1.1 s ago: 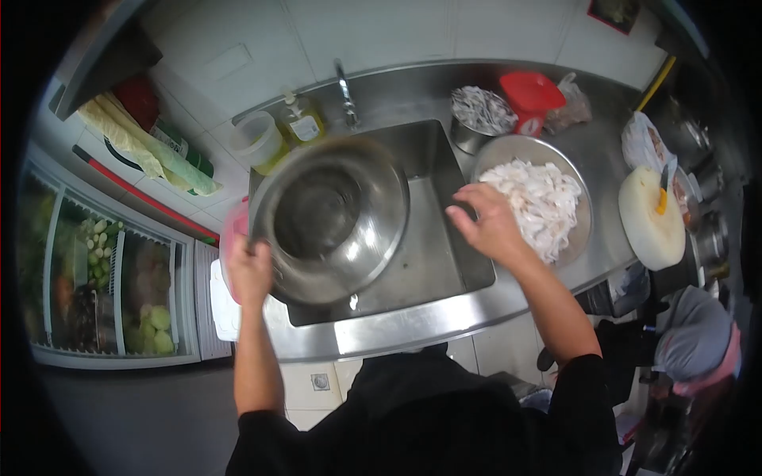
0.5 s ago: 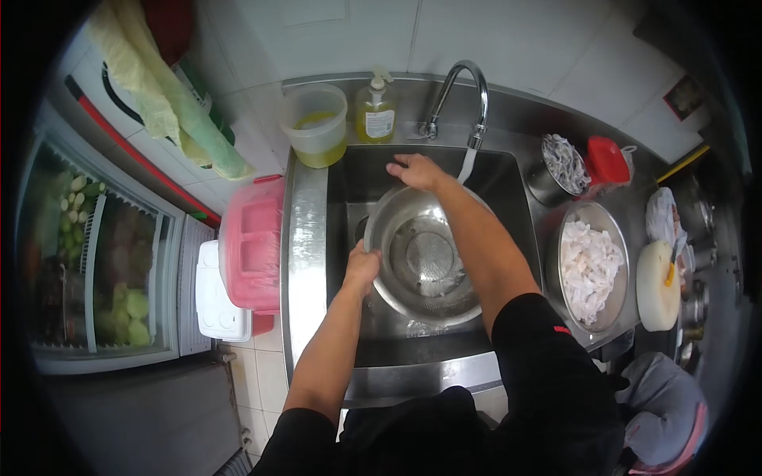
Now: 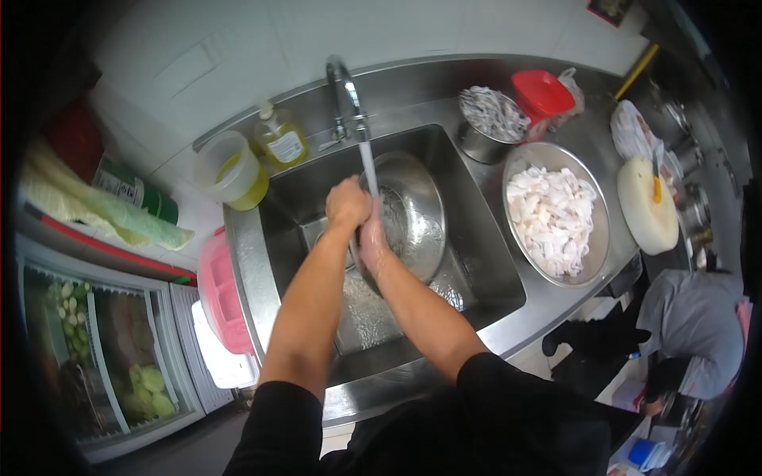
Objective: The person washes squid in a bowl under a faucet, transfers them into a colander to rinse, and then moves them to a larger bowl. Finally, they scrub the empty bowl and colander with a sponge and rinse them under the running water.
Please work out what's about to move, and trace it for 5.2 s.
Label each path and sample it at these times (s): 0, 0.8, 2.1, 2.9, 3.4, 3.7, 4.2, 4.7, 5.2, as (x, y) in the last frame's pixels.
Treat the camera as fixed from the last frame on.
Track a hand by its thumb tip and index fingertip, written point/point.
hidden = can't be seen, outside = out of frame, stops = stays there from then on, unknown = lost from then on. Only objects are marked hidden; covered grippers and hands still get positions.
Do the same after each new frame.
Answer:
empty steel colander bowl: (399, 220) (400, 199) (406, 190) (395, 216) (406, 214) (400, 209) (380, 217) (328, 230) (330, 277)
left hand: (369, 196)/(359, 187) (353, 177)/(350, 164) (352, 177)/(346, 160) (340, 220)/(339, 201) (354, 218)/(350, 197) (362, 190)/(362, 167) (326, 210)/(325, 190) (295, 245)/(281, 216) (327, 312)/(300, 296)
right hand: (375, 196)/(351, 197) (360, 245)/(366, 236) (384, 226)/(385, 222) (386, 211)/(409, 196) (351, 231)/(364, 203) (396, 234)/(411, 208) (397, 228)/(414, 203) (334, 254)/(343, 252) (238, 173)/(234, 158)

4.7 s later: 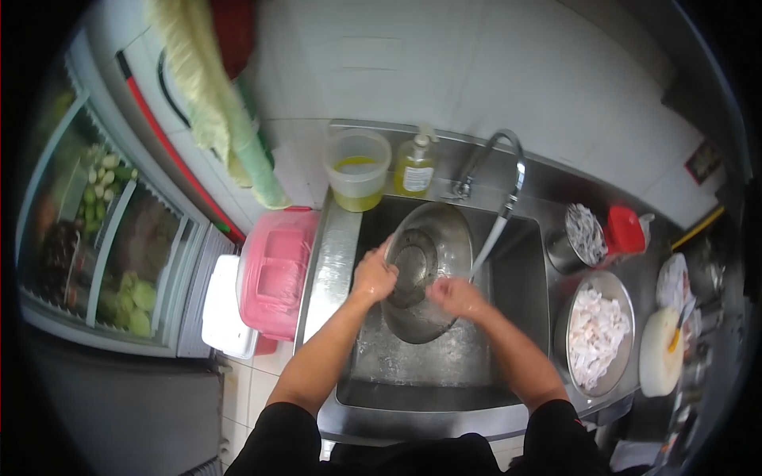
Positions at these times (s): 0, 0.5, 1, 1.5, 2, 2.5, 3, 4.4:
empty steel colander bowl: (427, 271) (408, 311) (405, 279) (445, 304) (448, 312) (427, 296) (449, 280) (456, 297)
green and grey sponge: hidden hidden (431, 182) (479, 300) (482, 300) (466, 317) (452, 333) hidden
left hand: (393, 269)/(391, 238) (390, 338)/(366, 312) (382, 310)/(359, 268) (404, 337)/(399, 313) (399, 339)/(396, 314) (380, 328)/(376, 302) (417, 325)/(403, 295) (404, 321)/(402, 303)
right hand: (425, 294)/(430, 295) (362, 177)/(363, 160) (421, 182)/(443, 154) (458, 301)/(469, 281) (466, 307)/(469, 284) (465, 318)/(463, 300) (450, 320)/(450, 322) (466, 289)/(475, 269)

